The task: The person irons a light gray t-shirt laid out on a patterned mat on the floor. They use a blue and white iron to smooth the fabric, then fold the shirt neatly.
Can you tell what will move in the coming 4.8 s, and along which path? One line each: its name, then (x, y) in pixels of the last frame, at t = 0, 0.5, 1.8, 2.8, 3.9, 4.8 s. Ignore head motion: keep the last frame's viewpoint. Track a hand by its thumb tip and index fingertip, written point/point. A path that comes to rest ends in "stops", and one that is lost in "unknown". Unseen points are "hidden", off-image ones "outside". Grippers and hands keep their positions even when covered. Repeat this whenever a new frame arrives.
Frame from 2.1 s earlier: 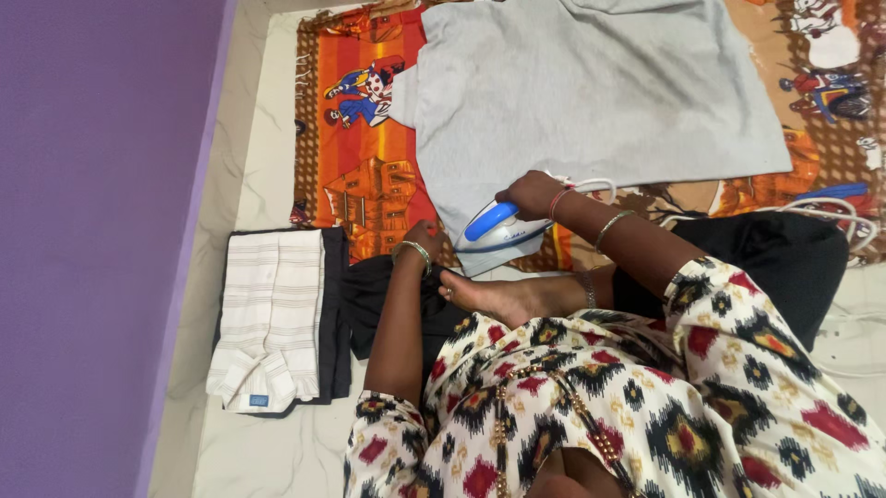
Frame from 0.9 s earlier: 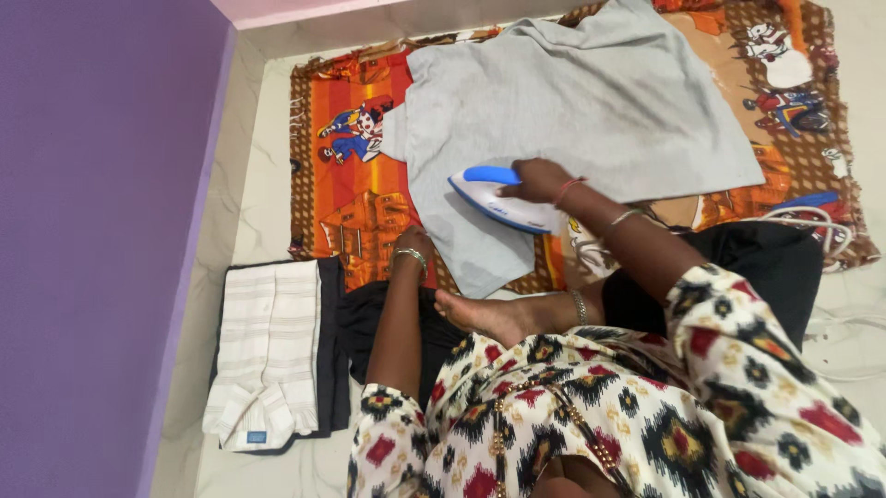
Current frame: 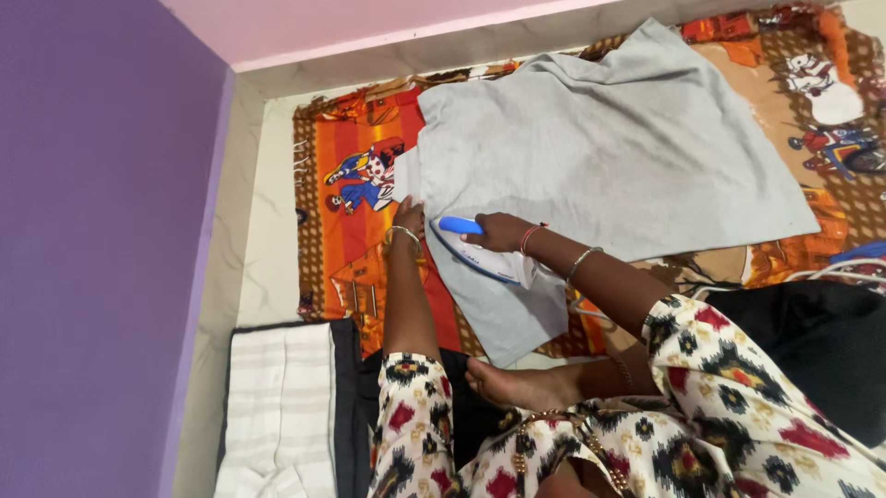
blue and white iron: (482, 249) (479, 235) (512, 223) (528, 213) (563, 233) (563, 233)
left hand: (424, 203)/(421, 198) (421, 191)/(411, 177) (456, 228)/(424, 212) (456, 228)/(423, 213) (474, 228)/(471, 219) outside
right hand: (464, 239)/(482, 233) (460, 231)/(480, 224) (498, 209)/(518, 204) (515, 199)/(535, 195) (481, 271)/(483, 239) (517, 420)/(490, 357)

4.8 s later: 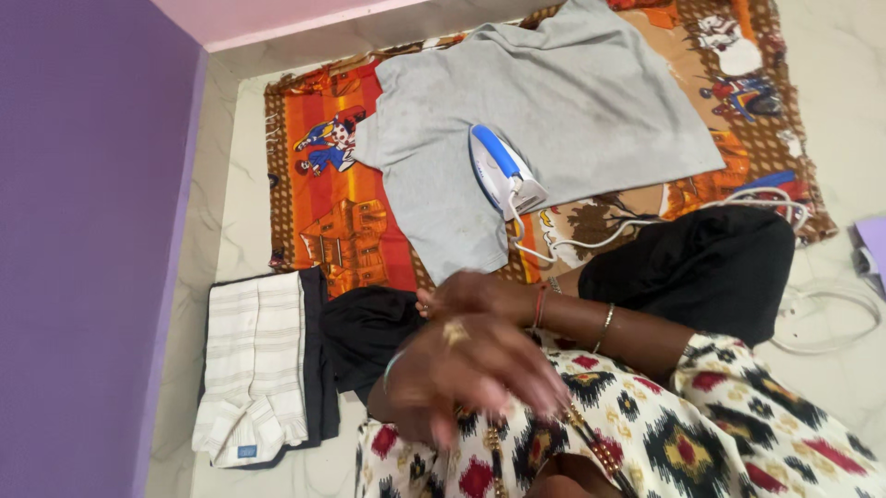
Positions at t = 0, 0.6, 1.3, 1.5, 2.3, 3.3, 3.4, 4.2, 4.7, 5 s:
blue and white iron: (504, 169) (504, 169) (494, 163) (500, 165) (497, 190) stops
left hand: (440, 433)/(503, 417) (477, 358)/(493, 352) (469, 224)/(451, 199) (463, 223)/(448, 199) (456, 168)/(431, 151) (452, 165)/(428, 148) (452, 166)/(427, 149) (465, 191)/(439, 173) (466, 191)/(439, 174) (468, 199)/(430, 181)
right hand: (466, 335)/(443, 283) (479, 293)/(497, 294) (491, 159)/(490, 126) (496, 155)/(496, 132) (616, 48)/(632, 32) (646, 24)/(665, 23) (638, 41)/(665, 41) (674, 134)/(692, 138) (687, 167)/(717, 163) (718, 153)/(738, 139)

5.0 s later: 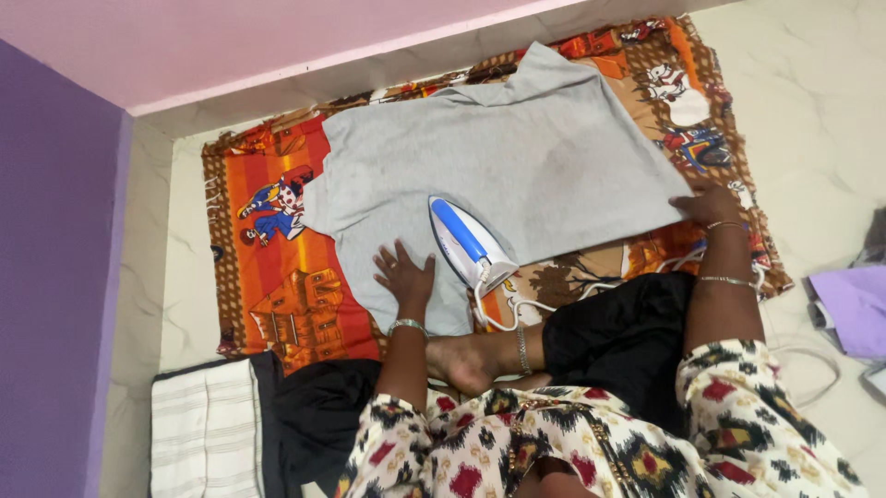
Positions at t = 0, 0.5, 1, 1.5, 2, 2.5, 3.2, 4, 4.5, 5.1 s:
blue and white iron: (468, 242) (468, 242) (460, 235) (471, 215) (498, 226) (513, 212) (545, 213) (572, 203) (586, 184) (608, 176)
left hand: (434, 256)/(394, 240) (438, 268)/(424, 244) (446, 270)/(426, 247) stops
right hand: (667, 200)/(684, 184) (492, 214)/(502, 202) (447, 221)/(464, 218) (461, 193)/(476, 185) (490, 208)/(505, 196) (503, 193)/(521, 183) (538, 191)/(557, 181) (567, 181)/(587, 171) (583, 159)/(605, 153) (608, 154)/(631, 146)

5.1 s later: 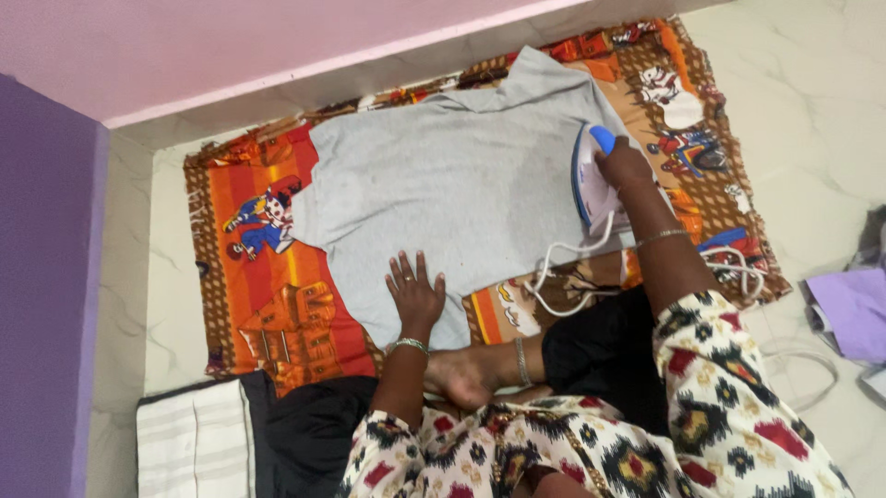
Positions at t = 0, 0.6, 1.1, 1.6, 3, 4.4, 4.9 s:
blue and white iron: (597, 176) (608, 177) (614, 180) (614, 180) (614, 180) (622, 176) (625, 176)
right hand: (595, 154)/(618, 145) (609, 149)/(627, 146) (633, 147)/(643, 151) (629, 121)/(628, 128) (651, 149)/(651, 148) (626, 157)/(638, 132) (630, 160)/(655, 136)

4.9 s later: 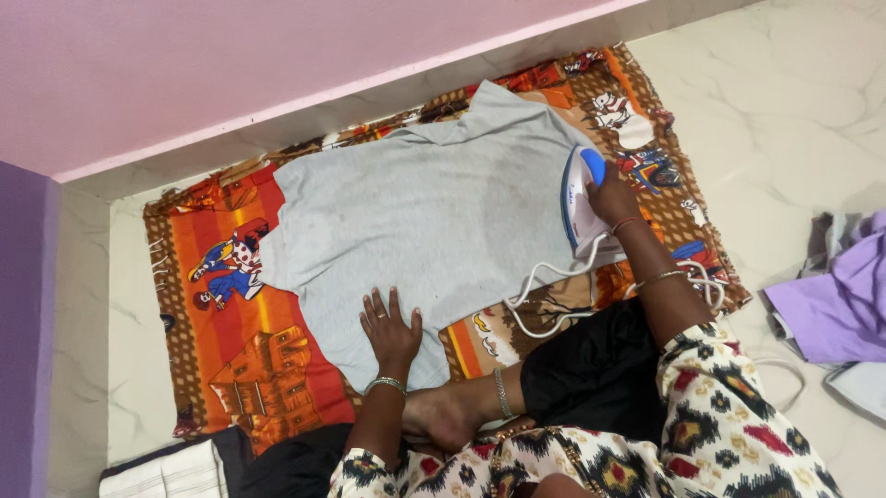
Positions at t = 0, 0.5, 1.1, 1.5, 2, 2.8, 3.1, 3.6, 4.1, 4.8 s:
blue and white iron: (586, 198) (589, 199) (577, 187) (574, 184) (583, 197) (594, 218) (605, 231) (617, 232) (642, 223) (671, 209)
left hand: (416, 310)/(391, 288) (417, 311)/(392, 288) (417, 311)/(392, 288) (417, 312)/(391, 290) (417, 311)/(391, 289) (423, 313)/(395, 290) (429, 331)/(394, 306) (428, 336)/(392, 313) (428, 332)/(392, 309) (425, 329)/(389, 307)
right hand: (589, 185)/(610, 162) (591, 181)/(605, 163) (579, 170)/(597, 147) (576, 165)/(597, 149) (588, 180)/(613, 164) (598, 203)/(622, 187) (606, 212)/(632, 185) (622, 213)/(637, 189) (646, 203)/(657, 174) (673, 194)/(686, 166)

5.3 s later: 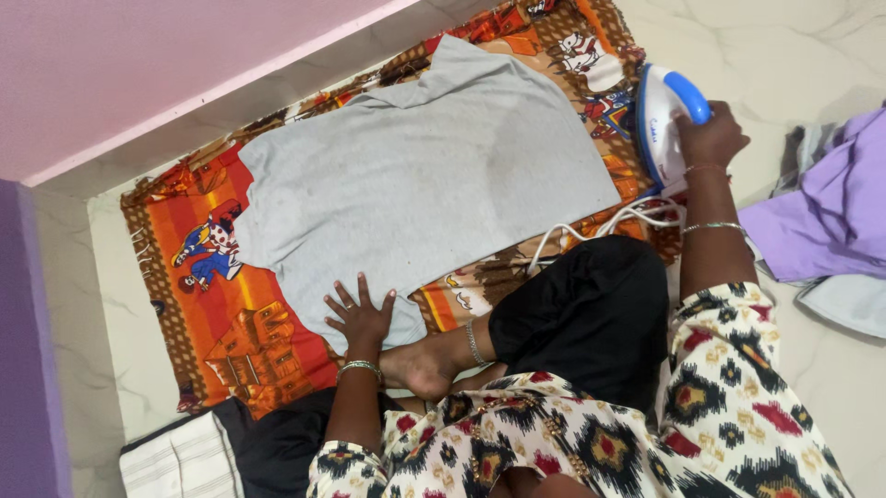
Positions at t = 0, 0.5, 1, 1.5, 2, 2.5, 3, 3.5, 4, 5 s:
blue and white iron: (670, 127) (726, 77) (733, 131) (684, 154) stops
light gray t-shirt: (415, 190) (415, 190) (415, 190) (415, 190) (415, 190) (415, 190) (411, 190) (404, 173) (403, 199) (413, 210)
left hand: (394, 292)/(359, 274) (397, 292)/(362, 274) (395, 294)/(360, 275) (334, 301)/(311, 301) (341, 323)/(339, 342) (336, 320)/(339, 326) (357, 317)/(340, 315) (320, 294)/(323, 287) (316, 345)/(310, 342) (313, 389)/(311, 370)
right hand: (676, 116)/(705, 109) (723, 98)/(763, 85) (714, 149)/(759, 132) (717, 177)/(758, 170) (472, 268)/(470, 247) (512, 231)/(514, 217) (520, 221)/(524, 204) (560, 149)/(564, 143) (578, 193)/(576, 177) (606, 202)/(603, 195)

